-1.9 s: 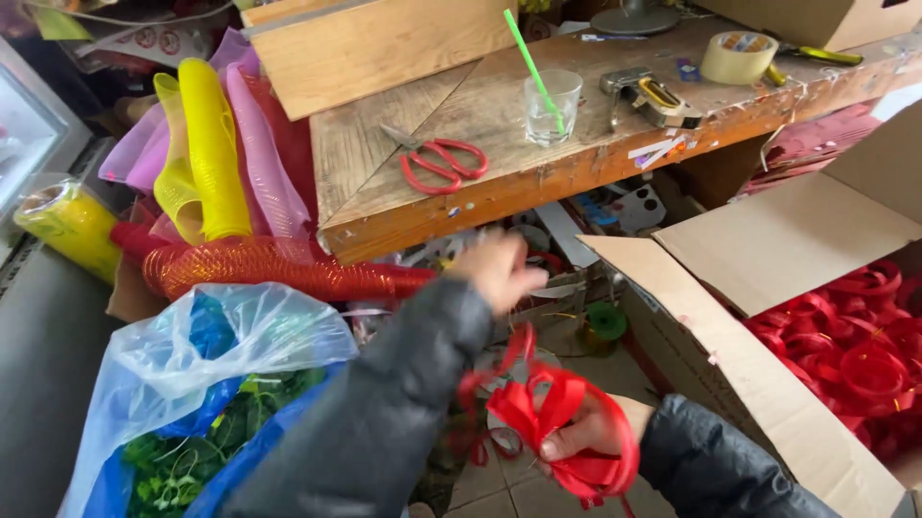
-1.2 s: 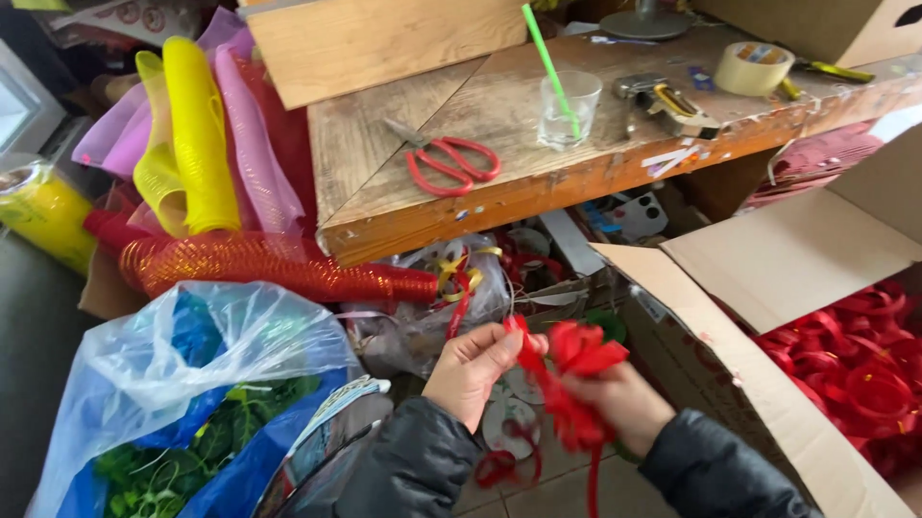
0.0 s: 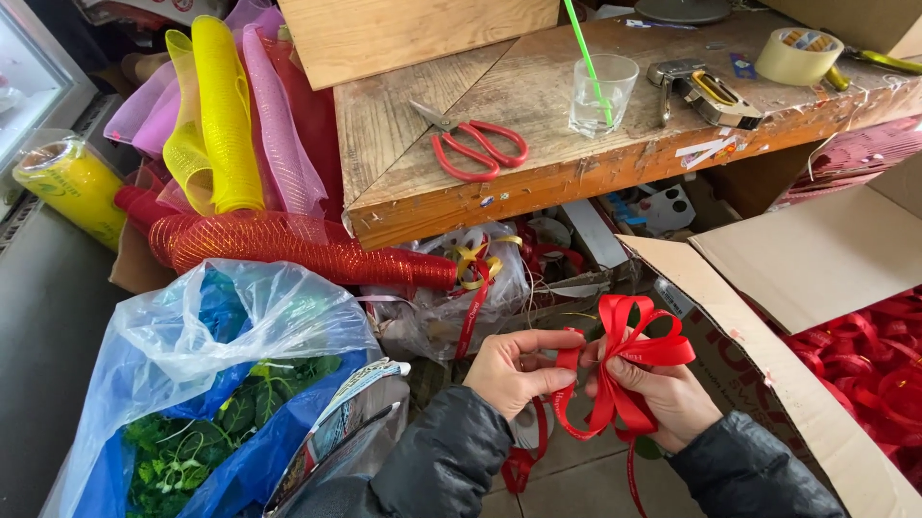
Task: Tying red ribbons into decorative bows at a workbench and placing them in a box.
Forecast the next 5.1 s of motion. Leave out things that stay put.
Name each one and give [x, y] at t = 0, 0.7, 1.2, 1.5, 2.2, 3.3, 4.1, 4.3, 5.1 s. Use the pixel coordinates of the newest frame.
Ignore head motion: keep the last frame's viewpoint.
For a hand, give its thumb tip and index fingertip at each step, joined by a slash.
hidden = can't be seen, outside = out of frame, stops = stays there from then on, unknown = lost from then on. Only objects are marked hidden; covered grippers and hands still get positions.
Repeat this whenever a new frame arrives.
red ribbon bow: [619, 367] [600, 371] [608, 366] [603, 362] [581, 366] [447, 300] [449, 304] [491, 330] [416, 296]
gold twist tie: hidden hidden hidden hidden hidden hidden [541, 317] [566, 290] [458, 237]
left hand: [573, 377]/[578, 337] [570, 380]/[580, 342] [572, 379]/[577, 334] [574, 366]/[574, 365] [578, 367]/[569, 356] [439, 304]/[435, 294] [445, 307]/[436, 294] [484, 330]/[477, 320] [406, 291]/[416, 288]
right hand: [609, 359]/[596, 354] [585, 363]/[575, 348] [590, 357]/[589, 356] [584, 353]/[583, 360] [591, 358]/[589, 358] [607, 345]/[601, 346] [588, 294]/[581, 286] [600, 279]/[590, 272] [517, 139]/[516, 133]

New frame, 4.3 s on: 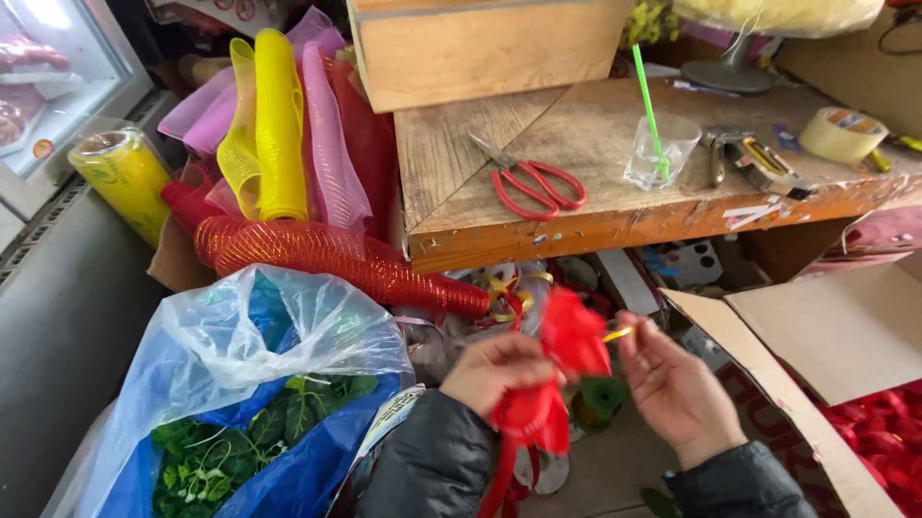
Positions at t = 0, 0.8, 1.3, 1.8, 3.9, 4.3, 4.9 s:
red ribbon bow: [552, 367] [476, 324] [447, 317] [466, 319] hidden hidden [593, 381]
red-handled scissors: [527, 181] [527, 181] [562, 199] [652, 429] [546, 190] stops
gold twist tie: [615, 334] [523, 271] [508, 267] [553, 277] hidden [641, 371] [643, 390]
left hand: [543, 366]/[538, 356] [467, 319]/[476, 316] [439, 311]/[448, 305] [459, 317]/[465, 307] unknown
right hand: [651, 327]/[640, 319] [593, 186]/[588, 179] [571, 212]/[566, 204] [652, 423]/[636, 475] [629, 392]/[637, 405] [636, 387]/[637, 394] [655, 405]/[648, 386]

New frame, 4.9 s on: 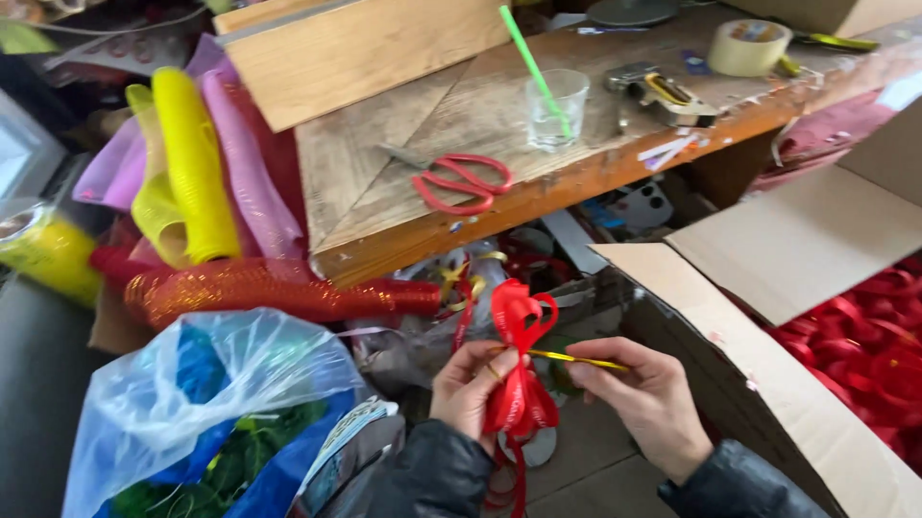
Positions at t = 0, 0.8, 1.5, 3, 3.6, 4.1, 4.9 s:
red ribbon bow: [519, 360] [549, 349] [548, 363] [547, 372] [557, 372] [555, 372] [575, 369]
gold twist tie: [565, 358] [545, 402] [553, 354] [547, 367] [556, 366] [554, 367] [574, 366]
left hand: [513, 357]/[504, 350] [533, 363]/[529, 367] [539, 361]/[537, 348] [536, 363]/[540, 351] [545, 368]/[547, 354] [546, 365]/[546, 356] [569, 374]/[566, 369]
right hand: [575, 371]/[567, 354] [536, 405]/[523, 378] [587, 359]/[577, 341] [564, 384]/[560, 386] [574, 368]/[570, 370] [571, 375]/[572, 377] [584, 346]/[588, 352]

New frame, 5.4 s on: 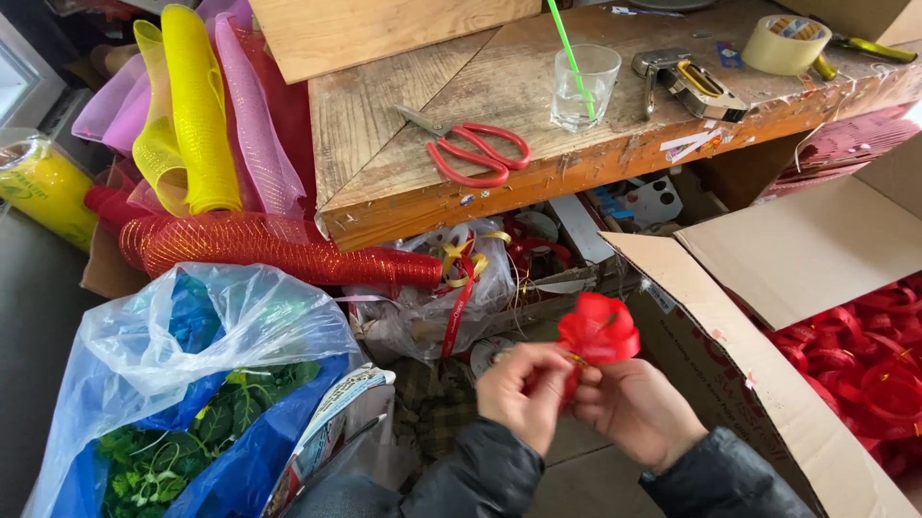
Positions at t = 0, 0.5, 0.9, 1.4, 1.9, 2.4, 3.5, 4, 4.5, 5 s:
red ribbon bow: [591, 342] [551, 349] [555, 356] [559, 353] [537, 342] [538, 349] [531, 334] [540, 340] [556, 359] [565, 364]
gold twist tie: [575, 358] [541, 348] [561, 376] [552, 354] [537, 341] [543, 351] [530, 329] [538, 337] [560, 359] [563, 357]
left hand: [559, 360]/[563, 365] [535, 352]/[527, 351] [540, 356]/[531, 364] [541, 358]/[535, 370] [523, 346]/[515, 353] [537, 370]/[541, 384] [517, 342]/[515, 326] [523, 345]/[518, 334] [542, 344]/[508, 320] [552, 356]/[547, 346]
right hand: [591, 366]/[596, 369] [552, 366]/[551, 353] [577, 352]/[568, 357] [570, 360]/[571, 362] [622, 340]/[628, 319] [563, 365]/[557, 359] [776, 380]/[778, 388] [586, 348]/[572, 345] [580, 364]/[572, 352] [598, 341]/[583, 341]

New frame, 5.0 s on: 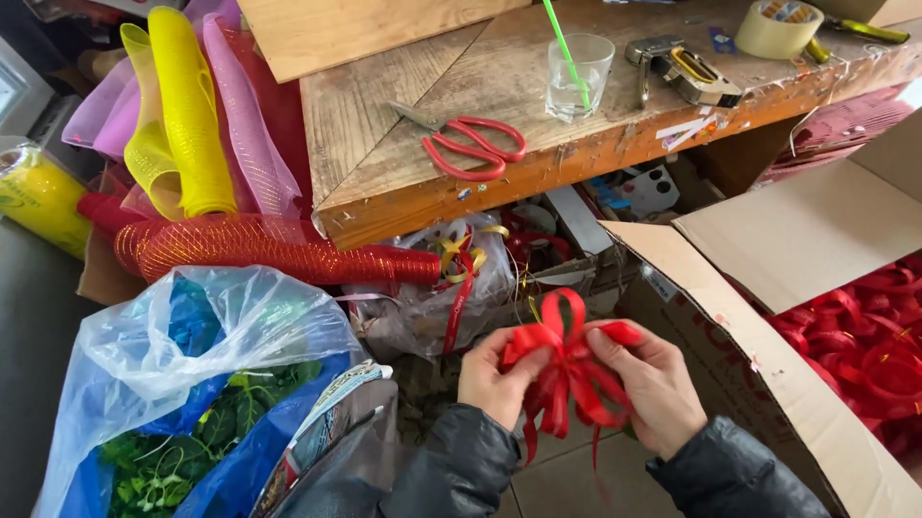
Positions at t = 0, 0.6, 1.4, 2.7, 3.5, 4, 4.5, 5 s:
red ribbon bow: [565, 360] [568, 357] [558, 360] [571, 364] [574, 374] [577, 375] [633, 331] [601, 346]
gold twist tie: [563, 352] [566, 349] [557, 370] [569, 364] [569, 372] [564, 374] [633, 331] [604, 343]
left hand: [551, 352]/[546, 342] [561, 371]/[548, 341] [560, 379]/[540, 356] [562, 384]/[559, 346] [573, 381]/[558, 362] [558, 383]/[558, 367] [522, 391]/[523, 347] [513, 406]/[533, 389]
right hand: [596, 336]/[581, 335] [585, 347]/[572, 329] [578, 353]/[567, 347] [577, 342]/[572, 367] [576, 355]/[574, 358] [578, 355]/[567, 367] [657, 303]/[647, 313] [633, 306]/[621, 320]

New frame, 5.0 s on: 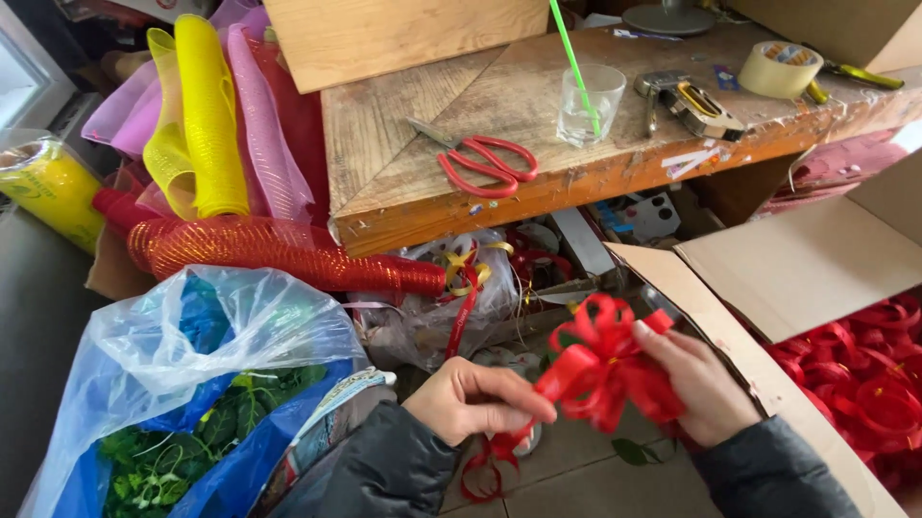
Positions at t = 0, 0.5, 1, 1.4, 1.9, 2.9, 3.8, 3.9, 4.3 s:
red ribbon bow: [608, 363] [396, 339] [435, 325] [473, 337] [482, 331] [438, 307] [455, 323] [457, 327] [461, 310]
red-handled scissors: [474, 160] [457, 159] [535, 233] [579, 415] [552, 424] [551, 430] [548, 419] [547, 419] [561, 413]
left hand: [523, 417]/[542, 400] [441, 341]/[442, 308] [449, 342]/[436, 287] [483, 351]/[475, 294] [506, 362]/[494, 298] [489, 350]/[458, 275] [520, 366]/[481, 293] [519, 366]/[482, 293] [475, 336]/[440, 285]
right hand: [638, 326]/[626, 339] [492, 177]/[497, 162] [552, 282]/[548, 234] [587, 443]/[553, 398] [564, 442]/[530, 409] [594, 423]/[515, 422] [567, 414]/[509, 438] [566, 412]/[511, 439] [584, 405]/[534, 396]

